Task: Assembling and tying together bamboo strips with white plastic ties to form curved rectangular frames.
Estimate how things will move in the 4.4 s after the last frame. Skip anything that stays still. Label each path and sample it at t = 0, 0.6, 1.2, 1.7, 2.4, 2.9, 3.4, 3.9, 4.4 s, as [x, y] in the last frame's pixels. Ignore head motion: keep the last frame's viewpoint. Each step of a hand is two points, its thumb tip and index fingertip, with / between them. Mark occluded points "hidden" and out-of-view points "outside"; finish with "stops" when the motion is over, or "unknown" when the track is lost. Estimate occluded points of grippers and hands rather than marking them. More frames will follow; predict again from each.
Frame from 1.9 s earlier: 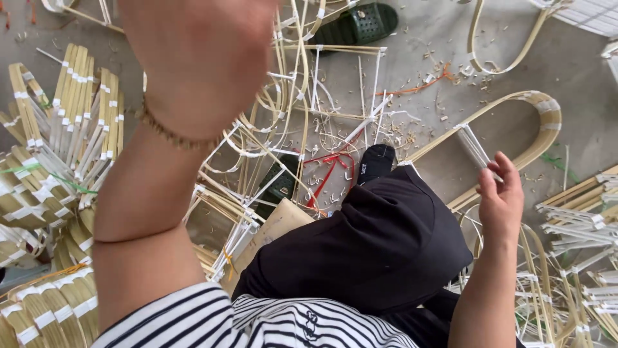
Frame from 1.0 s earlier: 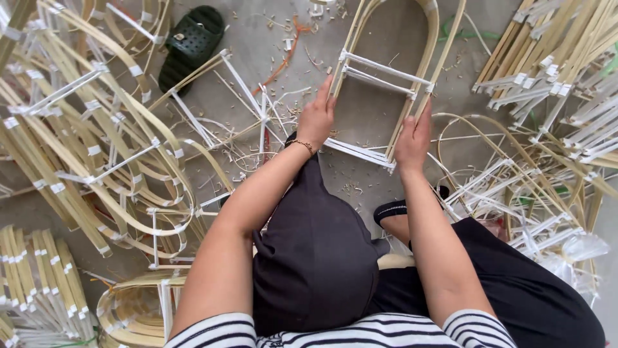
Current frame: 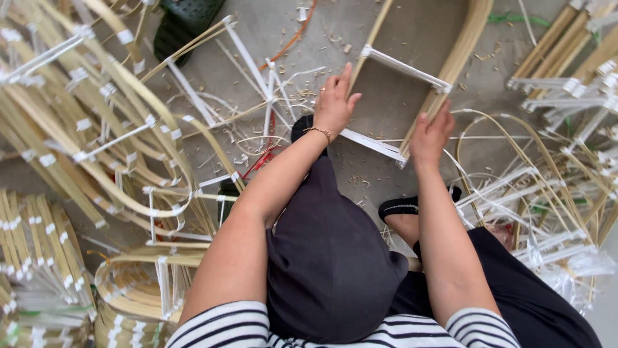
U-shaped bamboo frame with white crossbars: hidden [121, 138] [53, 146] [382, 60] [434, 54] [428, 60] [423, 56] stops
U-shaped bamboo frame with white crossbars: hidden hidden hidden hidden [106, 99] [106, 99] [106, 99] [118, 126] [72, 86]
left hand: [356, 95]/[347, 64] [133, 158]/[125, 156] [156, 199]/[137, 192] unknown
right hand: [425, 115]/[450, 99] [431, 102]/[447, 81] [406, 127]/[420, 99] [435, 131]/[416, 121] [446, 116]/[469, 94] [443, 121]/[464, 99] [465, 104]/[495, 88] [467, 100]/[489, 75] [494, 115]/[471, 98]

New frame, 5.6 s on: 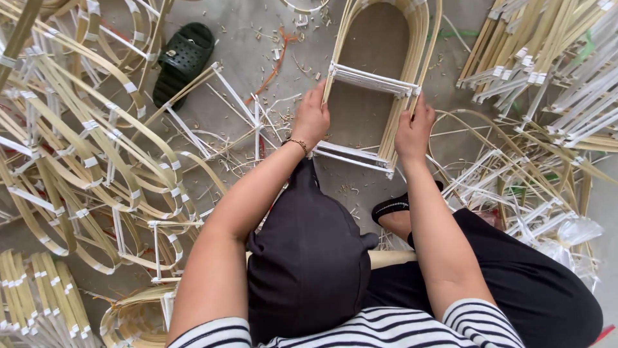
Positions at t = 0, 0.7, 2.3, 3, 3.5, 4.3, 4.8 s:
U-shaped bamboo frame with white crossbars: [377, 75] [375, 83] [363, 84] hidden hidden hidden hidden
U-shaped bamboo frame with white crossbars: hidden hidden [366, 36] [382, 66] [376, 78] [378, 73] [378, 73]
U-shaped bamboo frame with white crossbars: hidden hidden hidden hidden hidden [94, 155] outside
right hand: [406, 113]/[423, 89] [405, 117]/[422, 96] [395, 91]/[387, 77] [407, 107]/[416, 92] [406, 114]/[419, 97] [427, 89]/[438, 66] [389, 94]/[394, 73]

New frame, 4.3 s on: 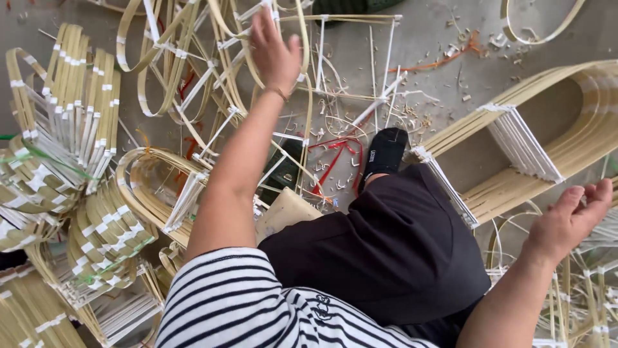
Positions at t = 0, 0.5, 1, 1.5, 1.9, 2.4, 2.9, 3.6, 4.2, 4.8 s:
U-shaped bamboo frame with white crossbars: [256, 24] outside [608, 146] [597, 137] [568, 137] [564, 147] [564, 147] [564, 147] hidden hidden
U-shaped bamboo frame with white crossbars: hidden hidden hidden outside outside outside [311, 19] outside [570, 140] [560, 137]
left hand: [299, 39]/[269, 7] [337, 3]/outside unknown
right hand: [574, 193]/[603, 182] [577, 184]/[595, 168] outside/[600, 186] [568, 192]/[603, 182] [543, 191]/[567, 181] [557, 193]/[583, 191] [577, 198]/[611, 180] outside [555, 194]/[590, 185] [597, 199]/[609, 191]

